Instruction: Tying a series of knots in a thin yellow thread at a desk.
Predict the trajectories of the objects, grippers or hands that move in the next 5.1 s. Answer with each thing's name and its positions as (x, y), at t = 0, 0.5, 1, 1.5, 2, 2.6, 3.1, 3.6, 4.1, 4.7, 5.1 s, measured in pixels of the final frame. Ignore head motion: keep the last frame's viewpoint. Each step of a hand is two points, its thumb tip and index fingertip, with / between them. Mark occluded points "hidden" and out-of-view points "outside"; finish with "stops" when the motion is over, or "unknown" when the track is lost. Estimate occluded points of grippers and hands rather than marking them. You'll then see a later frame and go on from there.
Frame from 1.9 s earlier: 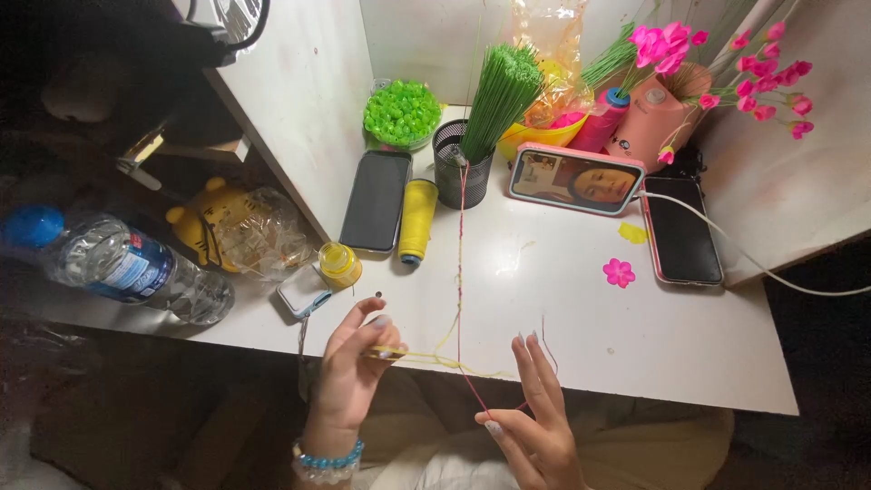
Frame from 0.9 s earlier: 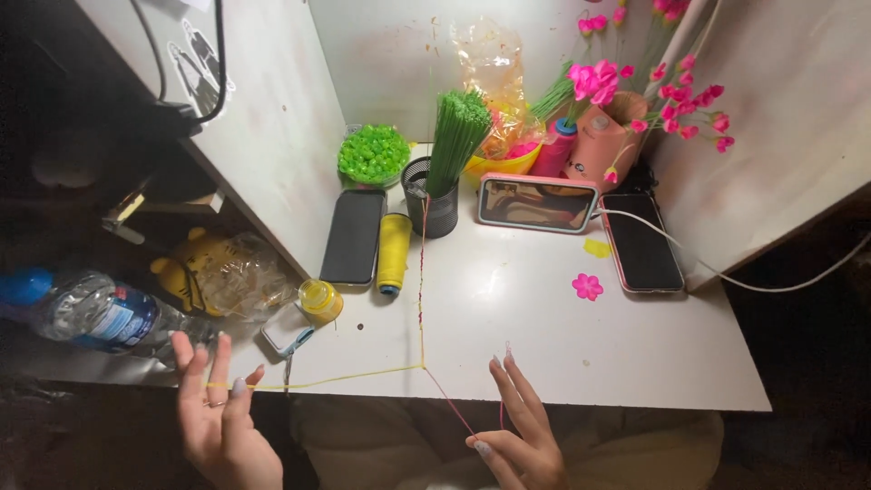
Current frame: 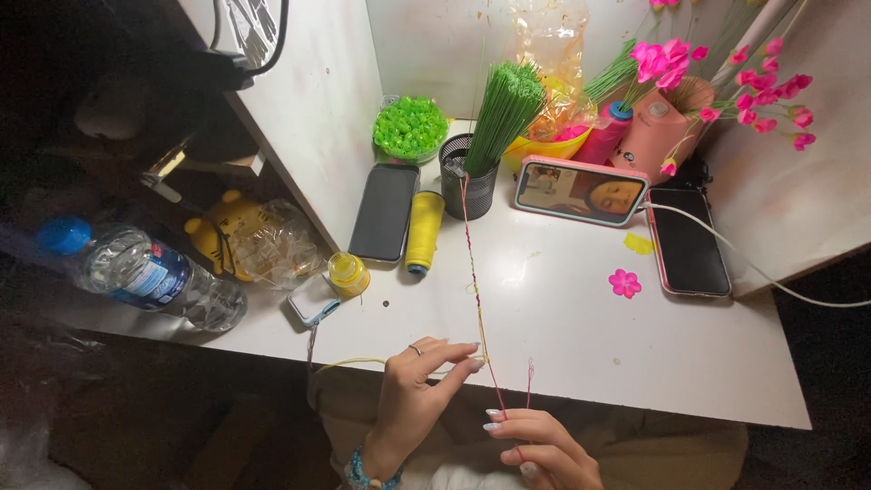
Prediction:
thin yellow thread: (456, 358) (474, 335) (478, 326) (469, 307) (463, 301) (443, 358) (434, 355) (482, 391) (471, 388) (402, 370) (354, 358)
thin pink thread: (498, 392) (507, 383) (510, 382) (509, 377) (512, 372) (470, 366) (473, 366) (489, 350) (474, 352) (473, 401) (497, 388)
left hand: (478, 362)/(477, 352) (473, 337)/(474, 332) (472, 327)/(475, 323) (461, 305)/(462, 303) (452, 301)/(454, 299) (442, 377)/(447, 386) (428, 372)/(440, 380) (498, 410)/(511, 375) (486, 382)/(486, 353) (345, 353)/(345, 340) (174, 407)/(188, 362)
right hand: (529, 464)/(507, 459) (546, 465)/(520, 461) (554, 469)/(526, 461) (555, 470)/(526, 462) (560, 464)/(530, 458) (471, 454)/(465, 461) (507, 425)/(488, 440) (498, 435)/(484, 449) (485, 433)/(490, 445) (507, 426)/(502, 442) (511, 423)/(504, 439)

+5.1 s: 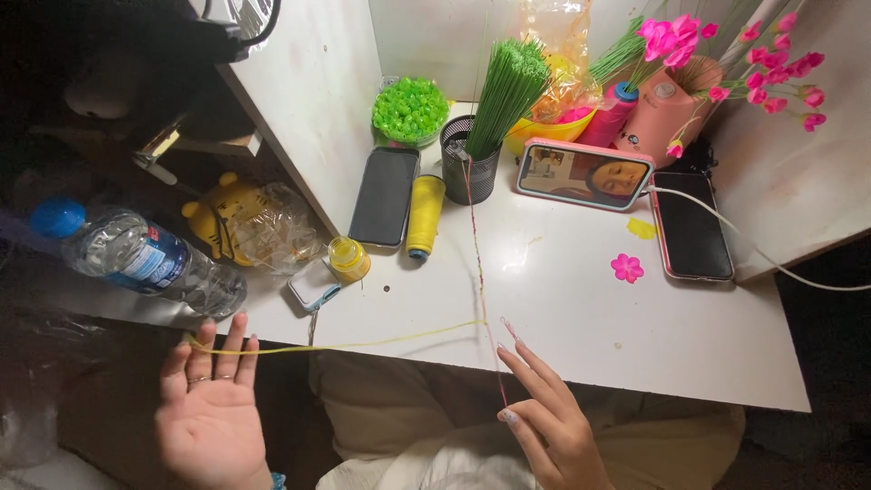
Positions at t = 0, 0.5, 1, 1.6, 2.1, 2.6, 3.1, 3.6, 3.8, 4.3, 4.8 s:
thin yellow thread: (354, 346) (458, 343) (481, 342) (481, 332) (488, 329) (478, 323) (465, 311) stops
left hand: (173, 395)/(186, 350) (468, 360)/(457, 315) (471, 350)/(485, 345) (473, 332)/(486, 339) (489, 318)/(513, 326) (474, 314)/(486, 315) (458, 301)/(463, 314) (458, 300)/(464, 306) (457, 300)/(463, 305) (461, 306)/(471, 306) (460, 300)/(467, 297)
right hand: (512, 411)/(505, 426) (511, 432)/(498, 445) (520, 451)/(506, 460) (519, 452)/(506, 461) (519, 453)/(505, 459) (520, 454)/(506, 461) (521, 457)/(507, 464) (524, 452)/(507, 461) (525, 451)/(508, 461) (528, 456)/(510, 459) (544, 456)/(523, 456)

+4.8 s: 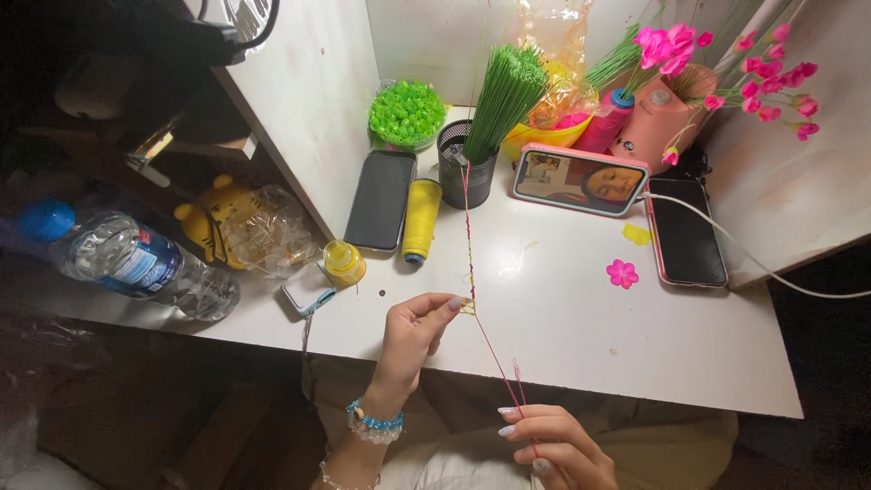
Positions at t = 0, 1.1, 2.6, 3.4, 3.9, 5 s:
thin yellow thread: (464, 308) (460, 293) (488, 311) (471, 324) (464, 332) (458, 351)
thin pink thread: (499, 367) (510, 364) (512, 360) (543, 346) (496, 349) (479, 344)
left hand: (458, 302)/(465, 300) (450, 276)/(452, 270) (480, 324)/(489, 298) (470, 294)/(481, 299) (474, 295)/(482, 297) (482, 315)/(488, 308)
right hand: (542, 460)/(522, 459) (555, 462)/(528, 460) (544, 456)/(522, 459) (601, 415)/(630, 375) (695, 441)/(772, 447) (499, 346)/(492, 350)

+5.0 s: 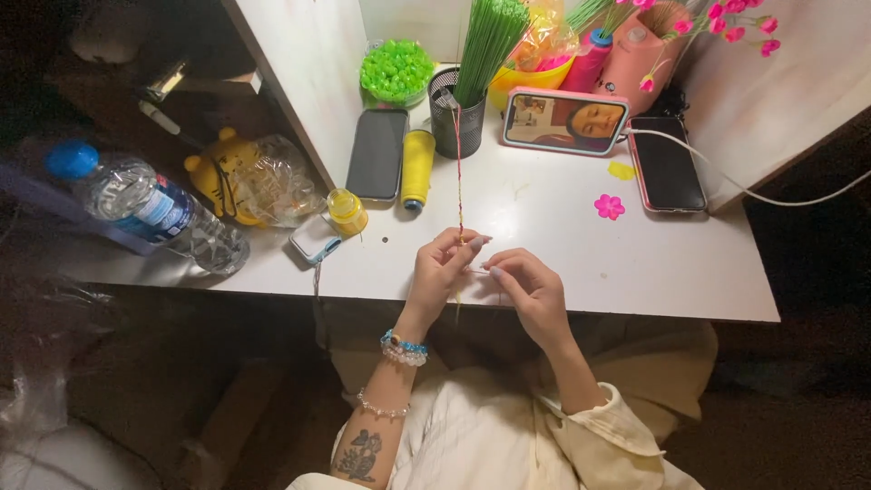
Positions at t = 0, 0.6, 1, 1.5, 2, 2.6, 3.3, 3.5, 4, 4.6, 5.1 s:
thin yellow thread: (459, 279) (463, 271) (465, 270) (464, 267) (468, 263) (446, 262) (489, 245) (489, 248) (486, 260) (494, 262) (480, 271)
thin pink thread: (478, 269) (505, 254) (493, 269) (495, 267) (481, 277) (459, 272) (469, 247) (471, 250) (477, 269) (486, 270) (474, 277)
left hand: (479, 243)/(484, 239) (471, 246)/(485, 243) (471, 245)/(488, 247) (466, 248)/(488, 237) (466, 241)/(481, 237) (444, 236)/(455, 240) (423, 239)/(436, 249) (415, 240)/(424, 261) (470, 259)/(477, 229) (495, 265)/(489, 234) (481, 264)/(476, 232)
right hand: (497, 268)/(491, 272) (537, 257)/(523, 261) (514, 278)/(497, 288) (521, 279)/(500, 301) (483, 297)/(466, 314) (464, 288)/(446, 297) (493, 259)/(482, 264) (494, 261)/(485, 265) (478, 272)/(472, 273) (473, 279)/(462, 264) (472, 286)/(468, 287)

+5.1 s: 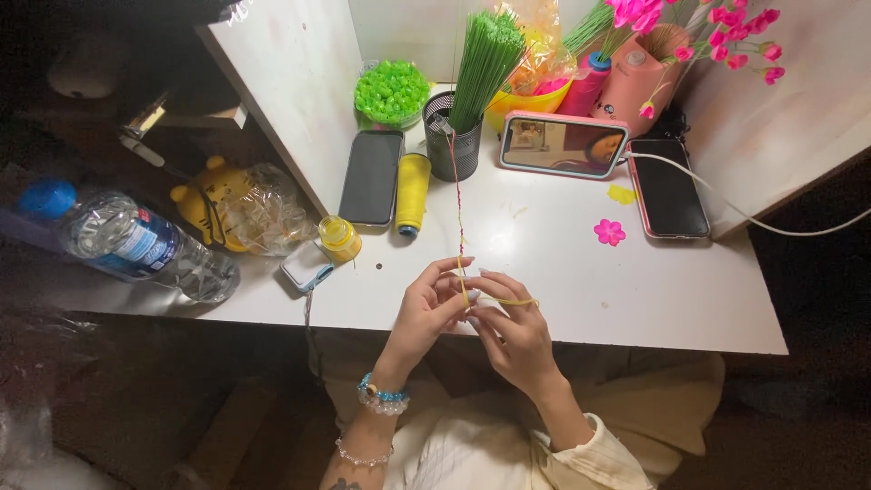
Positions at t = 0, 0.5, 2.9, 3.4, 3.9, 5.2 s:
thin yellow thread: (476, 302) (475, 299) (431, 303) (431, 303) (431, 303) (450, 276)
thin pink thread: (471, 308) (474, 304) (475, 279) (473, 277) (478, 282) (482, 294)
right hand: (469, 317)/(464, 318) (468, 313)/(462, 311) (484, 304)/(473, 318) (486, 297)/(471, 311) (491, 305)/(478, 322) (504, 309)/(486, 329)

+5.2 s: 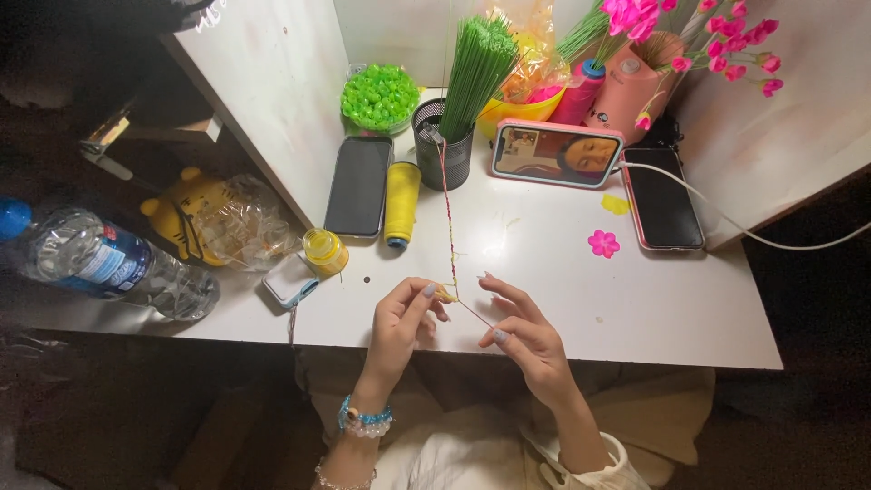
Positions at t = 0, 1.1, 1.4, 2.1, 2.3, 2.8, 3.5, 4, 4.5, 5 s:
thin yellow thread: (442, 294) (432, 280) (423, 278) (418, 275) (421, 277) (433, 301) (459, 312) (463, 318) (463, 303) (462, 301)
thin pink thread: (476, 314) (475, 302) (475, 300) (474, 297) (475, 298) (480, 291) (470, 313) (475, 312) (480, 303) (478, 304)
left hand: (431, 289)/(443, 297) (409, 274)/(421, 280) (401, 271)/(416, 274) (391, 269)/(408, 276) (387, 267)/(409, 271) (394, 269)/(409, 268) (467, 287)/(470, 291) (473, 295)/(471, 299) (466, 282)/(474, 296) (463, 281)/(473, 299)
right hand: (500, 330)/(481, 351) (500, 328)/(482, 349) (500, 326)/(482, 346) (501, 323)/(481, 340) (501, 322)/(481, 337) (498, 321)/(480, 340) (490, 333)/(471, 350) (493, 331)/(471, 346) (495, 326)/(474, 334) (497, 328)/(474, 336)

